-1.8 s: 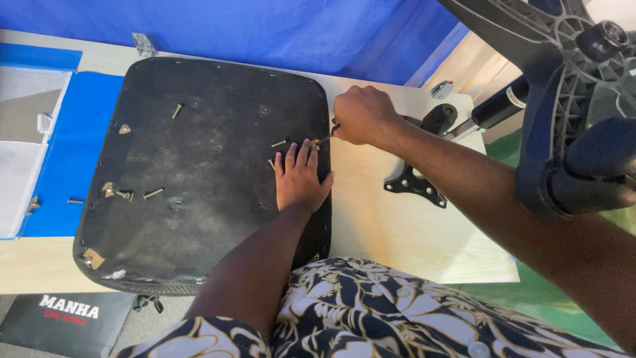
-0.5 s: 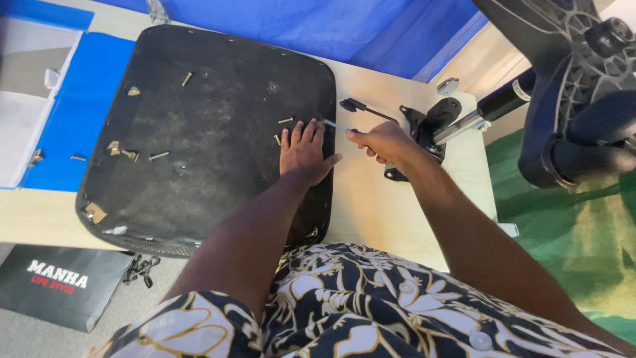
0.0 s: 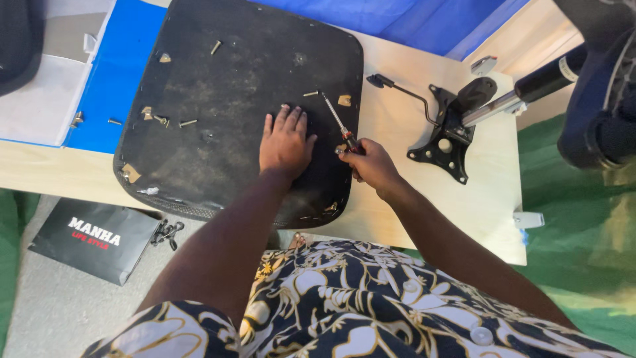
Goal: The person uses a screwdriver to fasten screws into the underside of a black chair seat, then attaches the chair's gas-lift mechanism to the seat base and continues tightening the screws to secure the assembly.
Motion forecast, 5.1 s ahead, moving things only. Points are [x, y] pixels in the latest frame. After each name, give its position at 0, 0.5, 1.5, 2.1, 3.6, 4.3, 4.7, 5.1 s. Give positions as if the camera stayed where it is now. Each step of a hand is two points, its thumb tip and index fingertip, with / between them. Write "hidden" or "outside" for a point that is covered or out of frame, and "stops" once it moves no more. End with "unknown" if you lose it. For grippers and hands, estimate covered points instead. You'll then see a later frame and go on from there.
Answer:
screwdriver with dark red handle: [346, 134] [313, 139] [289, 116] [294, 125] [173, 104] [194, 126] [221, 13] hidden
wheeled chair base with gas lift and mounting plate: [542, 82] [542, 82] [500, 87] [518, 89] outside [323, 8] [286, 8] outside
left hand: [313, 136]/[302, 111] [282, 142]/[266, 114] [291, 133]/[283, 119] [297, 130]/[285, 118] [184, 89]/[181, 101] [222, 119]/[201, 125] [264, 32]/[232, 8] outside
right hand: [340, 154]/[346, 156] [310, 159]/[323, 157] [471, 89]/[508, 92] [495, 85]/[503, 89] [328, 4]/[340, 10] [300, 14]/[312, 16] [280, 17]/[279, 11] outside

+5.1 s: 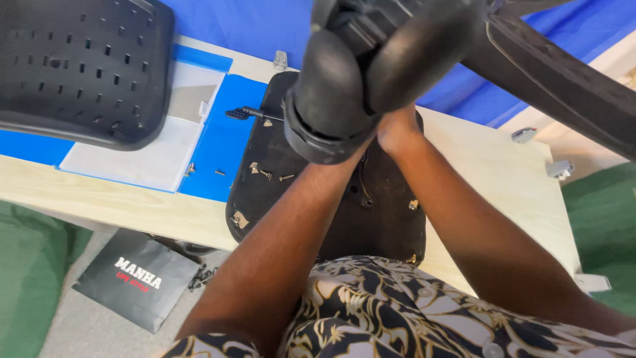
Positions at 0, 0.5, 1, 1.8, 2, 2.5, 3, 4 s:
screwdriver with dark red handle: hidden hidden hidden hidden hidden hidden [345, 164] [401, 182]
wheeled chair base with gas lift and mounting plate: [393, 75] [383, 60] [394, 51] [406, 60] [405, 77] [404, 84] [405, 90] [405, 90]
left hand: [368, 56]/[406, 14] [406, 19]/[398, 24] outside/[413, 5] [447, 9]/[436, 19] [429, 33]/[426, 35] [408, 106]/[387, 92] [362, 164]/[347, 159] [340, 170]/[338, 163]
right hand: [398, 79]/[381, 68] [358, 182]/[360, 155] [352, 186]/[345, 155] [388, 191]/[381, 182] [390, 180]/[386, 175] [390, 170]/[392, 159] [379, 167]/[371, 172] [388, 193]/[391, 190]

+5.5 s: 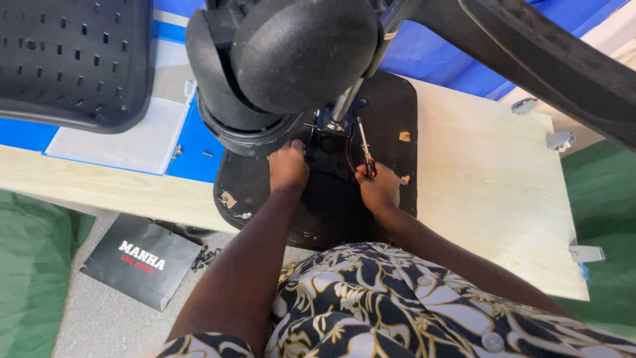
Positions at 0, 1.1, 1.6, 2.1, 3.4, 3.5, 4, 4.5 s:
screwdriver with dark red handle: [368, 158] [376, 160] [376, 161] [376, 161] [372, 162] [375, 156] [373, 126] [397, 143]
wheeled chair base with gas lift and mounting plate: [374, 58] [364, 55] [367, 57] [365, 57] [362, 54] [365, 51] [361, 49] [362, 56]
metal screw: hidden [364, 147] [364, 147] [364, 147] [364, 147] [364, 147] [365, 158] [366, 169]
left hand: [303, 152]/[302, 151] [277, 155]/[283, 150] [276, 155]/[283, 151] [277, 157]/[284, 153] [291, 163]/[285, 150] [290, 164]/[285, 151] [290, 164]/[283, 152] [296, 167]/[285, 153]
right hand: [357, 174]/[361, 172] [367, 181]/[362, 172] [368, 181]/[362, 172] [366, 181]/[362, 174] [359, 180]/[359, 175] [363, 171]/[365, 168] [358, 143]/[369, 144] [369, 161]/[385, 162]

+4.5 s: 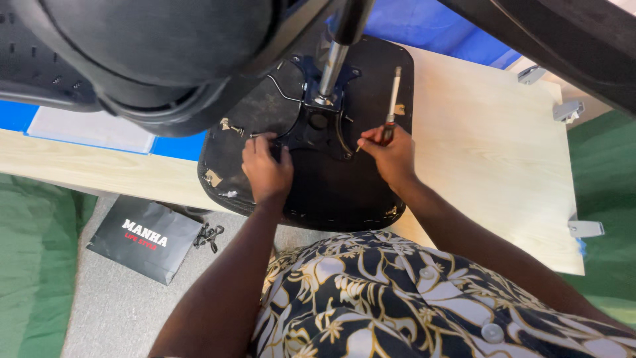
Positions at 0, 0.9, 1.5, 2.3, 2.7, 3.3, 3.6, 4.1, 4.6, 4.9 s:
screwdriver with dark red handle: [390, 119] [356, 130] [384, 128] [398, 126] [390, 128] [383, 129] stops
metal screw: [359, 148] [341, 153] [348, 157] [351, 153] stops
left hand: [286, 149]/[274, 135] [341, 157]/[337, 153] [348, 161]/[344, 157] [349, 159]/[345, 156] stops
right hand: [361, 140]/[377, 140] [342, 155]/[354, 150] [371, 162]/[379, 149] [408, 120]/[423, 87] [394, 122]/[410, 91] [397, 123]/[397, 89] [408, 120]/[399, 91] [399, 118]/[396, 93] [398, 119]/[396, 96] [403, 114]/[394, 93]

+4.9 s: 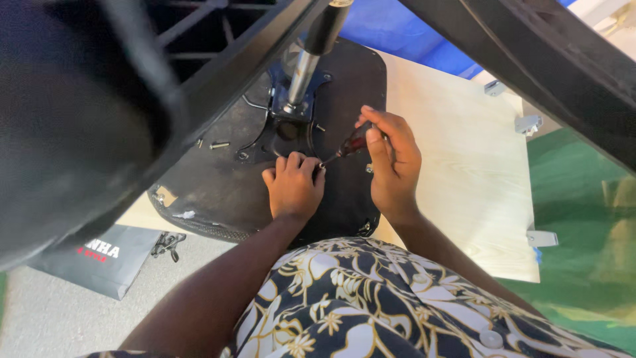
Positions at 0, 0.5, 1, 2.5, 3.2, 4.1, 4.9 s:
screwdriver with dark red handle: [350, 145] [347, 144] [343, 145] [341, 140] [345, 132] [349, 130] [343, 133]
right hand: [372, 133]/[363, 112] [363, 128]/[367, 101] [360, 128]/[357, 108] [356, 120]/[354, 99] [368, 115]/[358, 94] [371, 114]/[362, 94] [361, 117]/[355, 96]

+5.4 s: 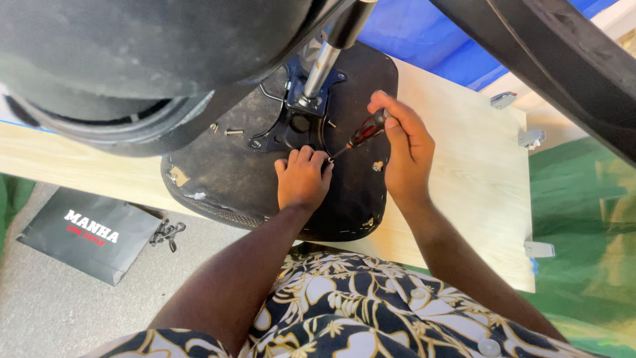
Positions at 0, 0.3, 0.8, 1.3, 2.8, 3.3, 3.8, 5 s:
right hand: [388, 120]/[380, 100] [383, 116]/[380, 95] [384, 120]/[381, 94] [387, 120]/[384, 96] [371, 127]/[369, 105] [368, 125]/[365, 104] [377, 126]/[371, 105] [377, 132]/[376, 112]

